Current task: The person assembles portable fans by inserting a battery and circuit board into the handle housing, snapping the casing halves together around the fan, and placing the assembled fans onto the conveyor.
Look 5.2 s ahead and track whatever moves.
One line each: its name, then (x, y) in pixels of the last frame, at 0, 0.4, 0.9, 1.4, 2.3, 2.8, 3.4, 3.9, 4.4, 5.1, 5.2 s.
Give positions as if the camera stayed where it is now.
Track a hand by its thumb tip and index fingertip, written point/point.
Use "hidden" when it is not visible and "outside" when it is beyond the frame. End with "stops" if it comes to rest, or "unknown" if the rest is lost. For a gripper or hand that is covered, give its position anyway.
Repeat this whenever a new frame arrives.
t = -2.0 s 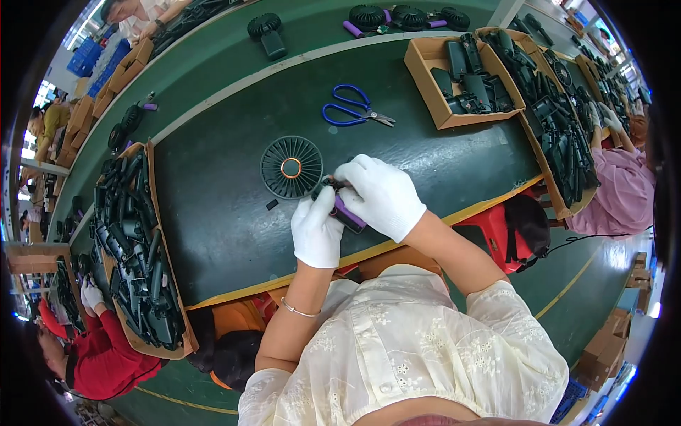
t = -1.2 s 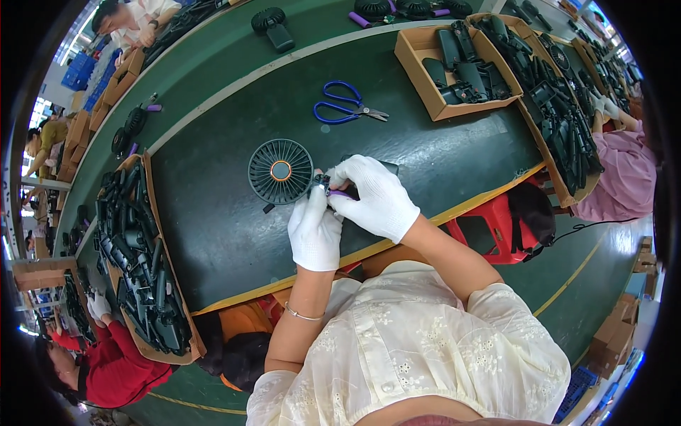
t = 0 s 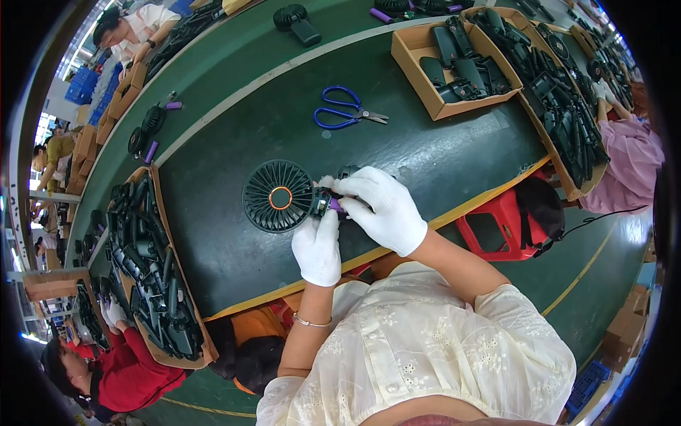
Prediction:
dark green handheld fan with purple battery: (293, 198) (297, 198) (283, 197) (297, 184) (299, 195) (304, 185) (297, 207) (279, 213) (286, 215) (295, 245) (306, 247)
dark green handle front cover: (349, 173) (349, 173) (360, 181) (339, 200) (342, 212) (335, 207) (346, 231) (334, 231) (331, 233) (346, 257) (356, 260)
left hand: (331, 209)/(316, 184) (329, 210)/(317, 184) (323, 207)/(313, 183) (331, 211)/(322, 184) (332, 207)/(322, 188) (336, 210)/(329, 186) (333, 237)/(334, 208) (322, 220)/(328, 204) (349, 240)/(339, 214) (341, 264)/(336, 237) (351, 269)/(342, 242)
right hand: (348, 203)/(340, 189) (346, 213)/(338, 199) (378, 198)/(370, 166) (355, 221)/(341, 192) (351, 235)/(343, 196) (347, 230)/(343, 193) (341, 255)/(346, 235) (349, 254)/(341, 209) (360, 246)/(341, 212) (365, 282)/(351, 239) (359, 287)/(346, 242)

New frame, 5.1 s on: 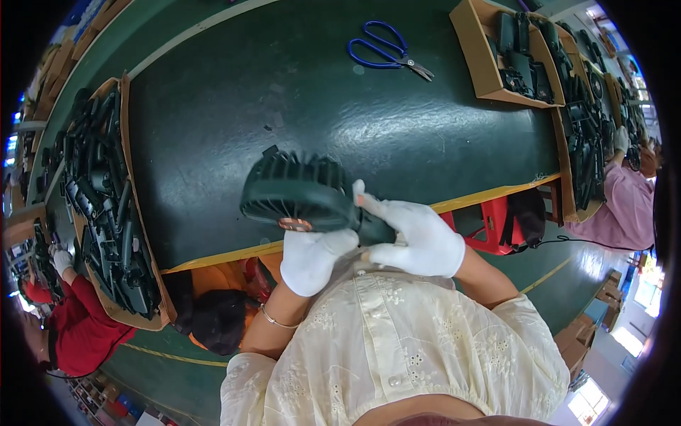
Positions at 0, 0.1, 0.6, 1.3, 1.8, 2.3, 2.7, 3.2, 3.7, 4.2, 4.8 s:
dark green handheld fan with purple battery: (309, 200) (320, 204) (327, 176) outside outside stops
dark green handle front cover: (371, 227) (378, 232) (368, 223) outside outside stops
fan head with wired board and battery: outside outside outside outside outside outside outside (152, 101) stops
fan head with wired board and battery: outside outside outside outside hidden hidden hidden (119, 20) (158, 15) (323, 77) (332, 138)
left hand: (354, 232)/(349, 195) (361, 238)/(350, 200) (347, 218)/(353, 174) (294, 150)/(309, 135) (284, 156)/(304, 143) (288, 160)/(313, 144) (293, 147)/(318, 133) (294, 139)/(317, 128) (291, 127)/(312, 113) (105, 239)/(104, 241) (91, 203)/(71, 199)
right hand: (371, 254)/(360, 199) (362, 258)/(354, 201) (376, 226)/(356, 241) outside outside (229, 8)/outside (223, 13)/outside (185, 42)/(169, 14) (202, 15)/outside (362, 107)/(330, 36) (339, 138)/(341, 67)

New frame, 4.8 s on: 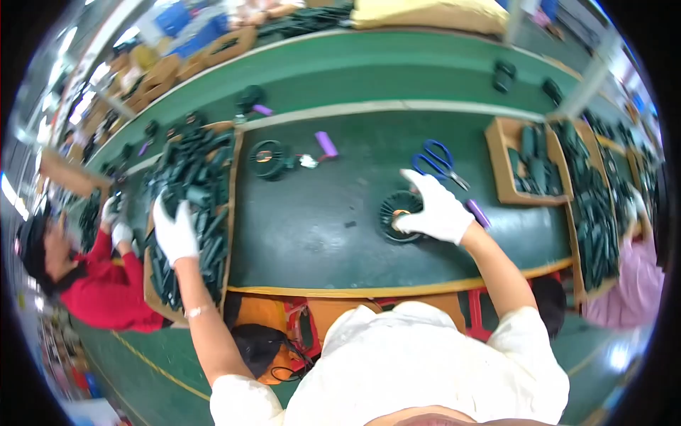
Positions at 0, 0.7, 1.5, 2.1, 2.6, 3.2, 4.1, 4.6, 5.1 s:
fan head with wired board and battery: (402, 217) (420, 223) (373, 242) (373, 247) (401, 213) (402, 215) (396, 213) (385, 204) (376, 204)
dark green handle housing half: (170, 202) (401, 267) hidden hidden (397, 282) (395, 277) (395, 279) (398, 268) (399, 256)
left hand: (189, 204)/(170, 191) (407, 271)/(411, 265) (388, 278)/(381, 253) (392, 278)/(393, 260) (400, 251)/(400, 248) (392, 239)/(409, 250) (394, 243)/(402, 250) (392, 233)/(399, 244) (386, 231)/(396, 230)
right hand: (401, 224)/(408, 174) (434, 233)/(421, 215) (417, 265)/(405, 255) (419, 267)/(412, 250) (412, 264)/(415, 255) (419, 258)/(412, 248) (412, 265)/(406, 253) (426, 271)/(414, 254) (394, 282)/(394, 270)

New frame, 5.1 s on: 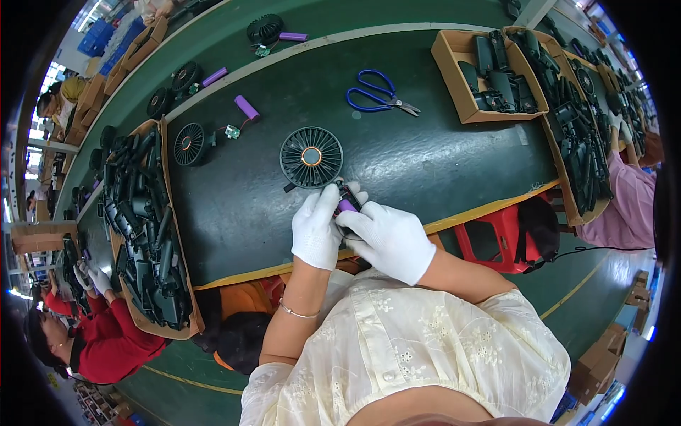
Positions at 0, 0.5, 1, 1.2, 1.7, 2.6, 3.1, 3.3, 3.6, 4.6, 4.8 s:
fan head with wired board and battery: (312, 158) (309, 161) (315, 159) (306, 158) (300, 157) (310, 161) (304, 160) (290, 163) (285, 167) (275, 186) (288, 190)
dark green handle front cover: hidden hidden hidden hidden hidden hidden (505, 43) (425, 108) (399, 166) (339, 208) (351, 219)
left hand: (329, 186)/(342, 181) (330, 188)/(343, 185) (329, 190)/(342, 186) (321, 187)/(337, 183) (319, 185)/(333, 178) (340, 207)/(336, 179) (341, 203)/(336, 177) (337, 198)/(332, 177) (339, 199)/(335, 180) (321, 209)/(328, 186) (325, 219)/(334, 190)
right hand: (353, 240)/(348, 227) (359, 246)/(349, 232) (362, 248)/(359, 236) (349, 254)/(358, 193) (356, 230)/(358, 193) (452, 132)/(450, 121) (499, 51)/(506, 38) (436, 129)/(424, 87) (418, 184)/(407, 154) (353, 236)/(344, 213) (360, 237)/(357, 207)

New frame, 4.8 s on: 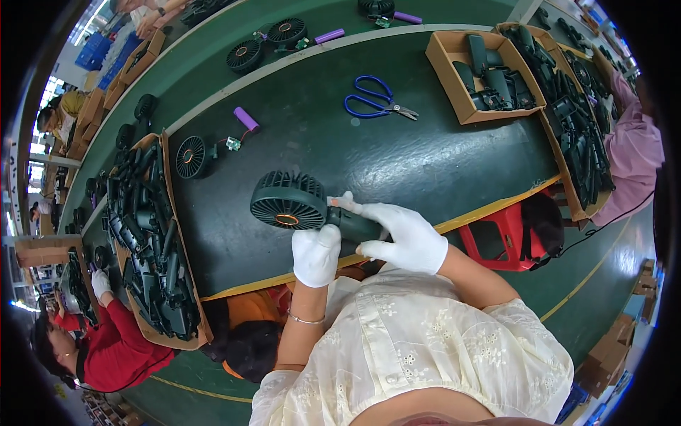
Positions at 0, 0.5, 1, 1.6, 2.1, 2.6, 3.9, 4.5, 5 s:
fan head with wired board and battery: (289, 201) (303, 180) (307, 107) outside stops
dark green handle front cover: (354, 226) (362, 216) (388, 139) (407, 45) (415, 3) stops
fan head with wired board and battery: (286, 32) (286, 32) (286, 32) (286, 32) (203, 130) (215, 169) stops
fan head with wired board and battery: (376, 5) (376, 5) (376, 5) (376, 5) (376, 5) hidden (226, 42) (406, 95) (360, 210)
dark green handle housing half: hidden hidden hidden hidden hidden hidden hidden (163, 237) (315, 182)
left hand: (328, 227)/(336, 198) (346, 223)/(345, 190) (317, 204)/(328, 180) (320, 198)/(337, 179) (321, 198)/(339, 181) (322, 202)/(341, 187) (183, 294)/(162, 289) (170, 250)/(146, 234) (309, 189)/(300, 154)
right hand: (364, 243)/(360, 213) (362, 238)/(362, 222) (392, 152)/(385, 140) (335, 4)/outside (248, 102)/(245, 103) outside (232, 34)/(219, 47) (424, 103)/(368, 90) (364, 233)/(350, 210)

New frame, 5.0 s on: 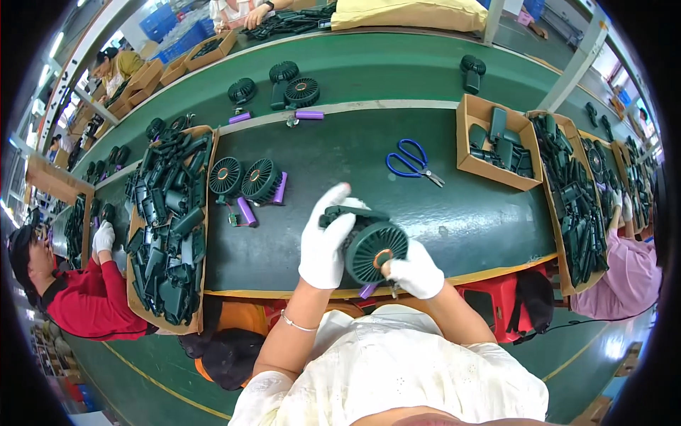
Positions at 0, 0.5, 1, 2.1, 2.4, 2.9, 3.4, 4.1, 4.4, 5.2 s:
fan head with wired board and battery: (377, 252) (404, 203) (362, 184) (373, 254) (371, 209) stops
dark green handle housing half: (352, 216) (382, 250) (363, 251) (371, 272) (373, 277) (374, 271) stops
left hand: (347, 220)/(345, 190) (390, 248)/(391, 236) (362, 231)/(367, 223) (375, 265)/(371, 246) (374, 244)/(377, 246) (370, 236)/(383, 241) (364, 233)/(381, 242) (361, 232)/(379, 239) (365, 232)/(382, 241) (363, 234)/(376, 240)
right hand: (379, 269)/(370, 249) (421, 212)/(403, 206) (380, 267)/(369, 247) (397, 252)/(394, 237) (387, 262)/(384, 252) (390, 247)/(389, 238) (392, 251)/(385, 241) (391, 252)/(385, 244) (388, 250)/(384, 239) (394, 259)/(380, 253)

